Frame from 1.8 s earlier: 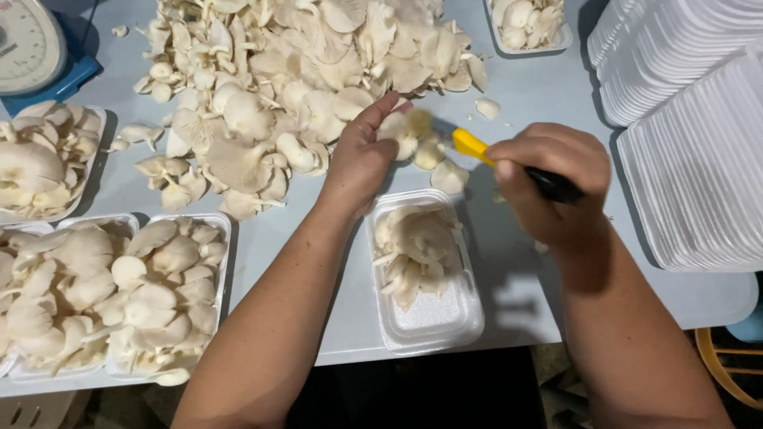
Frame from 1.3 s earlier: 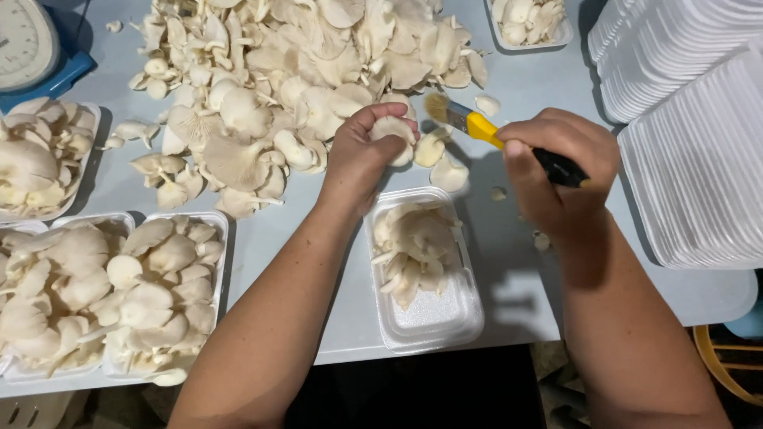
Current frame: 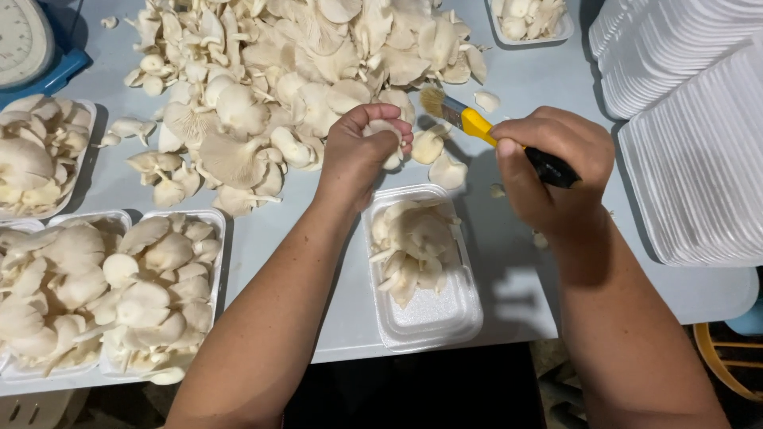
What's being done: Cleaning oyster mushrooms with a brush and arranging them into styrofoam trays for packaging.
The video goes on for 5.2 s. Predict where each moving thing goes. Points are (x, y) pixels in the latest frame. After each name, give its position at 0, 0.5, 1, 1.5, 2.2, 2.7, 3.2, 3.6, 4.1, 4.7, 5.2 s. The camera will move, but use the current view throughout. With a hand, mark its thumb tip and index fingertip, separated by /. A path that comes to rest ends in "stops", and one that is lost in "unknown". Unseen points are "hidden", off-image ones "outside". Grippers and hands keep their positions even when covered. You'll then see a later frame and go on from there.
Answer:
yellow and black paintbrush: (483, 129) (481, 135) (479, 132) (466, 148) (476, 131) (475, 139) (500, 119) (478, 137) (489, 114) (465, 136) (468, 133)
round-capped oyster mushroom: (385, 141) (384, 140) (395, 133) (385, 122) (385, 123) (392, 114) (392, 117) (395, 119) (397, 119) (378, 105) (379, 105)
left hand: (395, 138)/(399, 116) (389, 139)/(395, 113) (388, 149)/(396, 97) (374, 142)/(385, 84) (378, 140)/(383, 83) (388, 124)/(384, 90) (379, 104)/(392, 104) (384, 104)/(391, 106) (388, 114)/(387, 107) (377, 119)/(377, 102) (373, 110)/(359, 99)
right hand: (508, 136)/(493, 140) (508, 143)/(494, 141) (513, 131)/(488, 137) (482, 148)/(475, 159) (507, 135)/(491, 147) (511, 127)/(494, 132) (545, 115)/(526, 115) (508, 132)/(490, 140) (521, 121)/(505, 122) (500, 143)/(484, 139) (497, 133)/(482, 141)

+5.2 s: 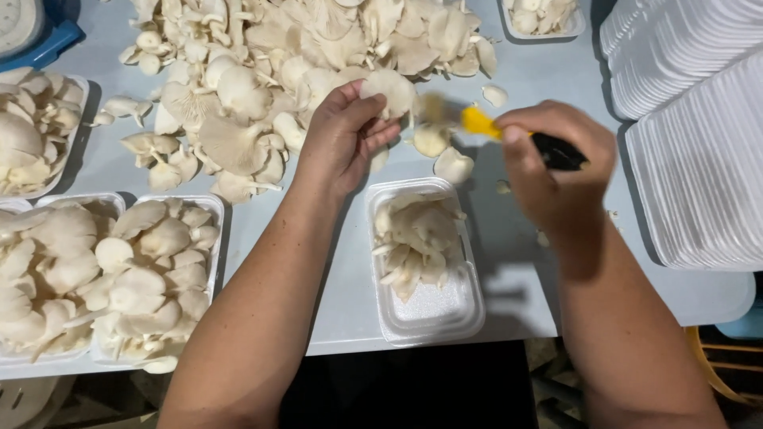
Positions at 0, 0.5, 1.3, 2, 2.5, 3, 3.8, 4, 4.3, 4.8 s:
yellow and black paintbrush: (485, 124) (513, 112) (488, 123) (500, 115) (467, 133) (479, 140) (563, 97) (576, 86) (589, 81) (651, 48)
round-capped oyster mushroom: (389, 93) (392, 92) (397, 98) (402, 94) (406, 88) (405, 91) (420, 106) (471, 236) (459, 259) (444, 290)
left hand: (383, 98)/(368, 86) (387, 99)/(379, 86) (386, 96)/(383, 78) (390, 102)/(386, 93) (389, 95)/(407, 99) (387, 95)/(397, 105) (427, 122)/(426, 112) (476, 247)/(506, 245) (436, 310)/(456, 283) (483, 100)/(493, 105)
right hand: (516, 125)/(498, 134) (558, 110)/(538, 111) (520, 120)/(502, 121) (545, 119)/(523, 115) (493, 143)/(480, 139) (515, 143)/(495, 148) (610, 104)/(586, 115) (615, 88)/(592, 91) (627, 85)/(603, 90) (689, 59)/(672, 53)

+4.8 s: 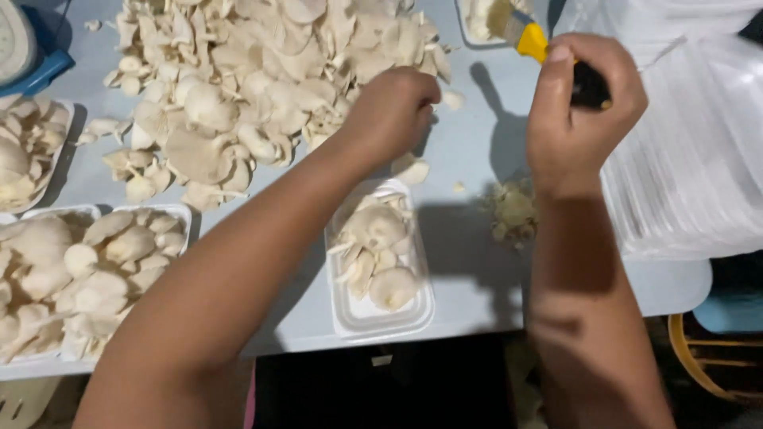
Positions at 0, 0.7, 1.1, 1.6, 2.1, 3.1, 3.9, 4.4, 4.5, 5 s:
yellow and black paintbrush: (536, 45) (526, 46) (522, 50) (430, 101) (427, 109) (412, 114) (490, 65) (512, 54) (517, 49) (535, 37)
small oyster mushroom: (452, 100) (452, 107) (435, 70) (351, 117) (333, 108) (339, 126) hidden hidden hidden hidden
left hand: (423, 103)/(434, 108) (444, 100)/(465, 93) (448, 86)/(448, 80) (341, 116)/(344, 99) (318, 111)/(322, 91) (327, 109)/(344, 96) (384, 266)/(422, 269) (413, 225)/(401, 249) (381, 173)/(380, 186) (399, 83)/(410, 64)
right hand: (568, 53)/(557, 49) (555, 55)/(546, 46) (551, 57)/(541, 50) (462, 84)/(451, 89) (457, 97)/(446, 102) (440, 109)/(428, 114) (530, 60)/(516, 63) (550, 56)/(537, 59) (552, 53)/(536, 51) (549, 50)/(541, 41)

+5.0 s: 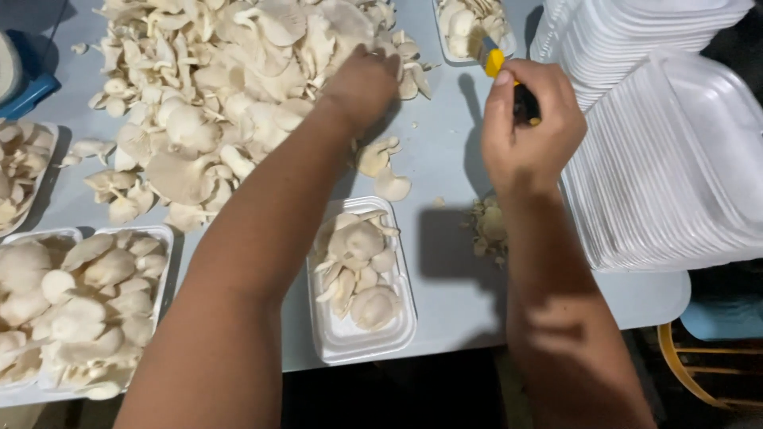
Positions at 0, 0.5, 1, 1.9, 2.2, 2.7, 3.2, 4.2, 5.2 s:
yellow and black paintbrush: (497, 64) (482, 70) (472, 77) (477, 76) (476, 76) (453, 95) (445, 101) (425, 113) (386, 123)
flat pale oyster mushroom: (392, 186) (392, 186) (395, 187) hidden hidden (382, 123) stops
broad white oyster mushroom: hidden hidden hidden hidden hidden hidden hidden (263, 140) (301, 129)
left hand: (378, 103)/(389, 84) (332, 119)/(355, 120) (419, 175)/(379, 181) (400, 141)/(399, 146) (388, 143)/(396, 152) (373, 100)/(383, 94) (328, 195)/(348, 220) (258, 151)/(267, 146) (304, 133)/(304, 103)
right hand: (511, 76)/(504, 68) (497, 78)/(490, 74) (490, 87)/(482, 80) (494, 86)/(486, 78) (492, 86)/(483, 80) (481, 78)/(471, 83) (474, 92)/(463, 100) (446, 107)/(437, 105) (418, 115)/(408, 114)

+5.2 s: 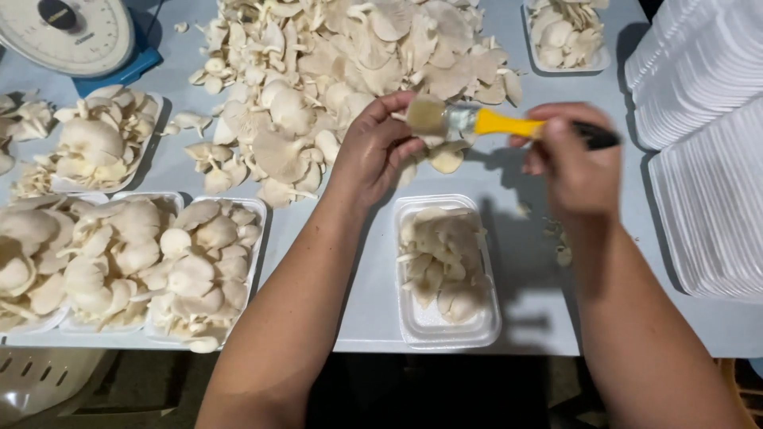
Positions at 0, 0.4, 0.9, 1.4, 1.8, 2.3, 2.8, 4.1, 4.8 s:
yellow and black paintbrush: (510, 125) (514, 136) (523, 124) (512, 134) (508, 136) (532, 122) (553, 112) (545, 116) (542, 118)
broad white oyster mushroom: (411, 123) (414, 125) (408, 138) (412, 146) (412, 147) (408, 127) (481, 259) (469, 275) (469, 275)
left hand: (415, 127)/(418, 99) (398, 121)/(403, 86) (394, 106)/(416, 110) (423, 155)/(435, 112) (420, 162)/(440, 115) (411, 134)/(409, 114) (473, 241)/(494, 256) (310, 130)/(315, 90) (314, 114)/(309, 105)
right hand: (549, 121)/(534, 118) (547, 124)/(531, 128) (571, 112)/(551, 114) (549, 122)/(530, 129) (546, 123)/(528, 130) (568, 110)/(554, 112) (592, 101)/(576, 106) (581, 107)/(568, 113) (578, 110)/(565, 113)

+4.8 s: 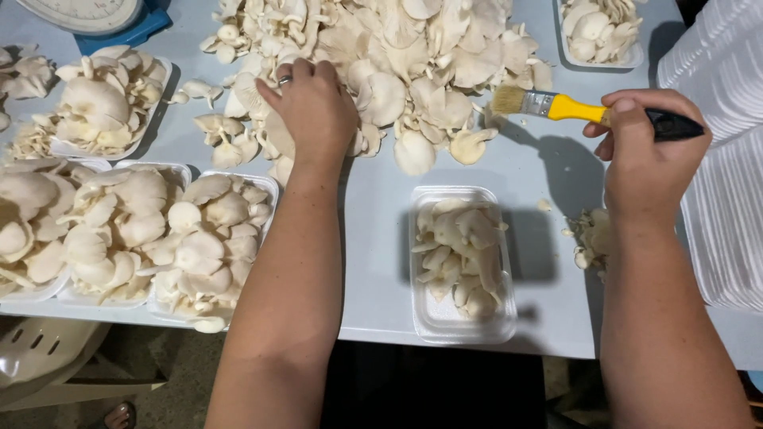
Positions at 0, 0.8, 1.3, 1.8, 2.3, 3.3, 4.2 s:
yellow and black paintbrush: (581, 110) (584, 107) (562, 105) (558, 119) (579, 115) (589, 101) (543, 112)
tiny oyster mushroom: hidden (353, 44) (434, 97) (447, 119) (467, 215) hidden hidden
fan-shaped oyster mushroom: (381, 97) (381, 97) (381, 97) (381, 97) (381, 97) (437, 79) (454, 121)
left hand: (334, 91)/(329, 80) (337, 59)/(343, 26) (423, 107)/(426, 96) (439, 131)/(461, 109) (452, 216)/(466, 228) (433, 87)/(435, 105) (438, 100)/(430, 121)
right hand: (622, 103)/(606, 106) (628, 97)/(609, 103) (605, 105)/(585, 104) (606, 107)/(589, 110) (622, 101)/(603, 106) (618, 99)/(608, 101) (583, 107)/(566, 106)

